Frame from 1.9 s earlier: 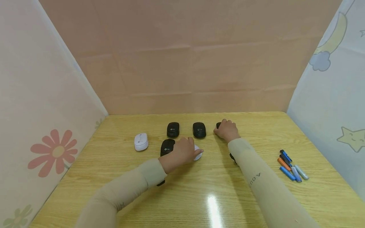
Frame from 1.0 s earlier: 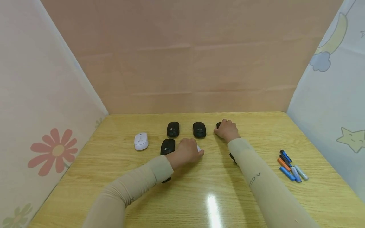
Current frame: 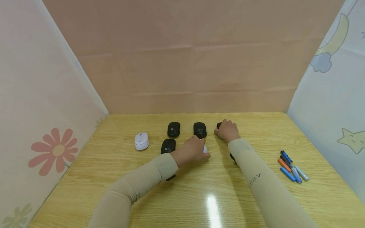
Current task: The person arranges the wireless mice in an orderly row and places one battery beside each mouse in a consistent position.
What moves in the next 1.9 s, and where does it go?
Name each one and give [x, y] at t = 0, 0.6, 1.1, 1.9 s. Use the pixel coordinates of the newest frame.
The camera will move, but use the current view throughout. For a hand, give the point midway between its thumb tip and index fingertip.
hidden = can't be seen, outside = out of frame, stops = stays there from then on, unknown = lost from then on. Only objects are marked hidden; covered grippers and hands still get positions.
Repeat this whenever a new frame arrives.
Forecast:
left hand: [208, 149] [210, 148] [208, 147] [188, 139]

